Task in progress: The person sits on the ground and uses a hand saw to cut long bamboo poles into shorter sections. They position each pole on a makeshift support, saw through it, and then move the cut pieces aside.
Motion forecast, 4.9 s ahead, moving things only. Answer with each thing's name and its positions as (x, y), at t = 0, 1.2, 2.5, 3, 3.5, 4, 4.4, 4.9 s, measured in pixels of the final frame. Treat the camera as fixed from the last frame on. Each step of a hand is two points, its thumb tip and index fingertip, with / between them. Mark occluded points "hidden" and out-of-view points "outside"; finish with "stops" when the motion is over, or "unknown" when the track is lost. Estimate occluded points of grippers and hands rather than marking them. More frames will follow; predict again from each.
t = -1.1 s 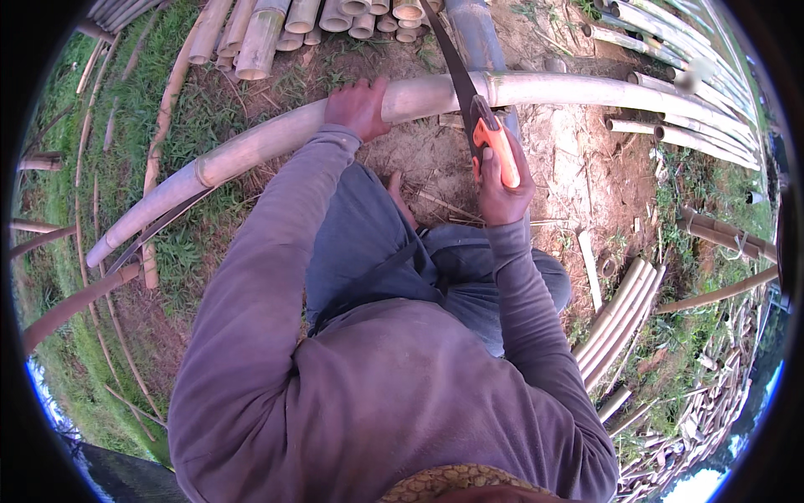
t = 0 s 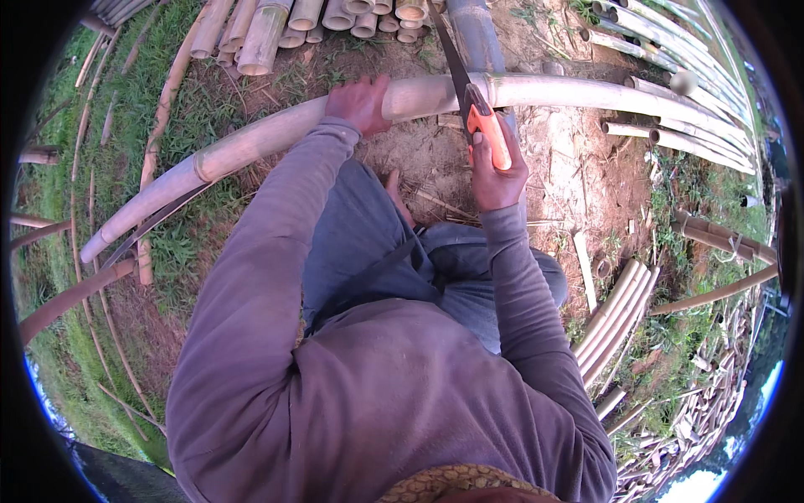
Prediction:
hand saw with orange handle: (464, 88) (483, 173) (495, 205) (490, 201) (489, 201) (476, 103) (490, 152) (489, 157)
long thick bamboo pole: (417, 97) (412, 100) (414, 90) (414, 90) (414, 88) (421, 89) (423, 79) (420, 76)
left hand: (384, 121)/(379, 84) (379, 130)/(376, 92) (378, 119)/(372, 83) (378, 118)/(372, 82) (376, 118)/(371, 81) (382, 122)/(384, 86) (388, 107)/(387, 72) (388, 104)/(385, 67)
right hand: (479, 145)/(491, 125) (499, 236)/(513, 211) (512, 283)/(523, 251) (505, 277)/(519, 247) (503, 276)/(518, 246) (496, 170)/(509, 147) (510, 224)/(524, 197) (510, 230)/(525, 202)

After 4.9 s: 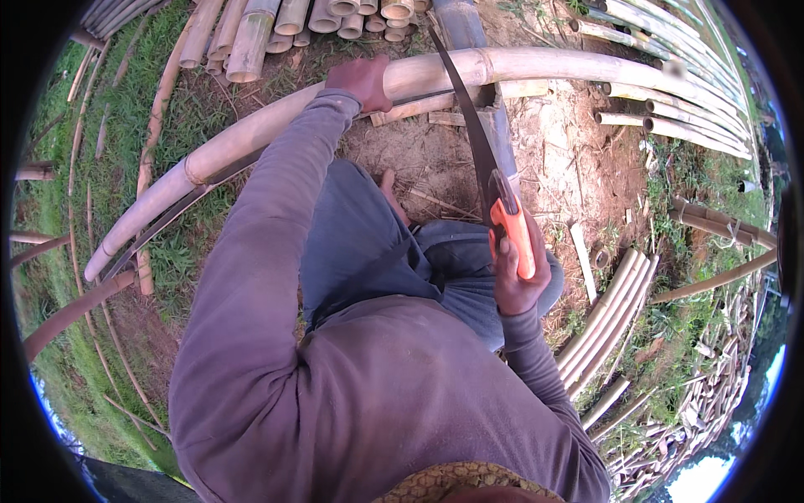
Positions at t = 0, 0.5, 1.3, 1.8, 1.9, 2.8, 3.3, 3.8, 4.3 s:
hand saw with orange handle: (484, 156) (477, 139) (463, 66) (487, 149) (467, 87) (480, 138) (472, 131) (462, 93) (452, 62)
long thick bamboo pole: (415, 75) (413, 71) (419, 64) (413, 58) (417, 59) (413, 54) (412, 54) (415, 52) (414, 45)
left hand: (382, 104)/(380, 68) (380, 102)/(378, 66) (387, 94)/(388, 56) (387, 83)/(384, 50) (394, 84)/(390, 50) (388, 78)/(387, 41) (389, 80)/(384, 47) (388, 82)/(384, 52) (387, 71)/(387, 51)
right hand: (505, 228)/(520, 200) (499, 206)/(511, 179) (484, 126)/(494, 107) (516, 226)/(526, 194) (491, 152)/(502, 128) (501, 205)/(519, 177) (491, 203)/(506, 178) (480, 171)/(501, 147) (469, 127)/(487, 104)

